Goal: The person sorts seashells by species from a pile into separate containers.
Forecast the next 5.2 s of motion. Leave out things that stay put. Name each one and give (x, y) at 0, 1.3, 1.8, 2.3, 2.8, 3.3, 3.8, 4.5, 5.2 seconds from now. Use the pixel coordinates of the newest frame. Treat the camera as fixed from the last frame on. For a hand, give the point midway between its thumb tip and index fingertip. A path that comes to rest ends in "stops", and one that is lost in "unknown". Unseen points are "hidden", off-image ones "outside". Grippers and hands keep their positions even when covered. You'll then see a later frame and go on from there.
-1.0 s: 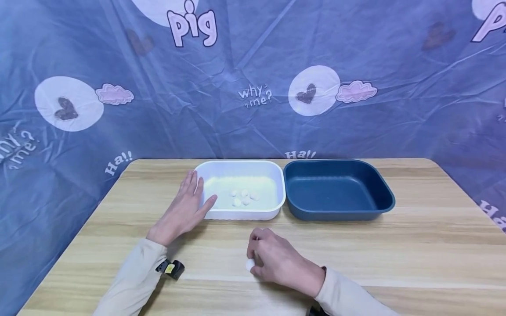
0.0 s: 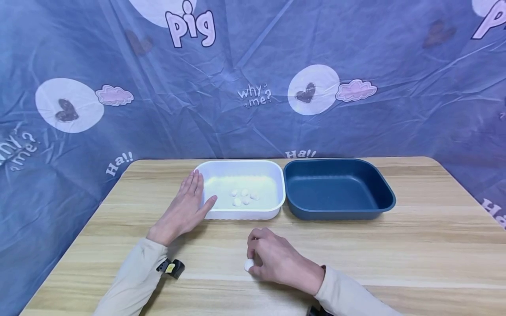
white seashell: (249, 265) (248, 255) (248, 256) (238, 260) (237, 214) (237, 195) (225, 202) stops
right hand: (256, 271) (253, 260) (253, 261) (244, 264) (242, 217) (242, 198) (231, 201) (232, 197) (320, 257)

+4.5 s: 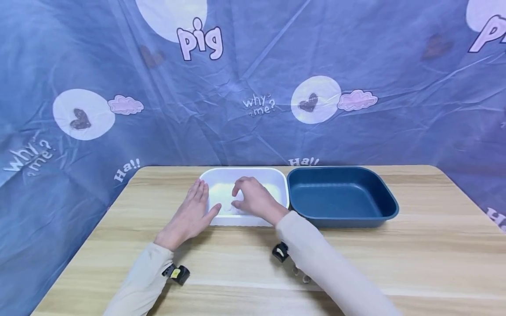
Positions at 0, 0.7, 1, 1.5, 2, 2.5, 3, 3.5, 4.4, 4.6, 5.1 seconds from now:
white and gray seashell: hidden (341, 282) (341, 282) (341, 282) (343, 282) (344, 262) (340, 207) (332, 199) stops
left hand: (214, 195) (215, 194) (216, 193) (263, 196) (283, 195) (207, 185) (217, 190) stops
right hand: (237, 203) (324, 263) (343, 284) (347, 289) (346, 287) (348, 268) (346, 210) (338, 201) (348, 204) (349, 236) (334, 284)

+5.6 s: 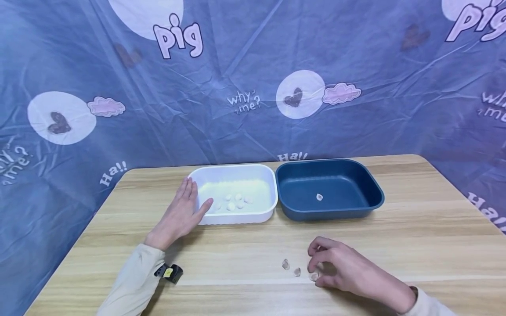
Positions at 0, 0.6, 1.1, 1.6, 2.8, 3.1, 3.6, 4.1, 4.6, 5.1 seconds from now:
tan seashell: (314, 276) (313, 275) (317, 256) (309, 199) (303, 199) stops
brown seashell: (286, 264) (286, 264) (286, 264) (286, 264) (286, 264) (286, 264) (286, 264) (288, 264) (292, 255) (303, 242)
right hand: (319, 283) (317, 282) (322, 263) (313, 202) (316, 199) (309, 244) (290, 270) (291, 270) (298, 262) (307, 246)

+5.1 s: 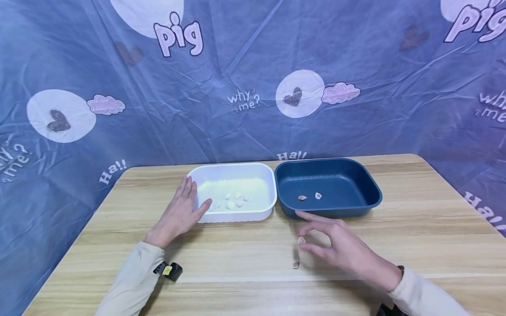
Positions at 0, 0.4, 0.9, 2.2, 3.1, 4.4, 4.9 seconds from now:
brown seashell: (301, 241) (318, 206) (323, 192) stops
right hand: (306, 244) (324, 210) (329, 194) (337, 187) (317, 236) (299, 270) (300, 272)

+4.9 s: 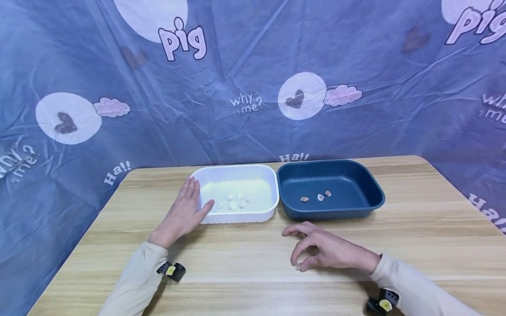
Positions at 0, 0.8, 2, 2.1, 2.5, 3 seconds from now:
small brown seashell: (298, 266) (299, 262) (321, 206) (319, 201) (313, 192) (309, 196)
right hand: (302, 273) (304, 270) (326, 211) (324, 206) (319, 194) (317, 198)

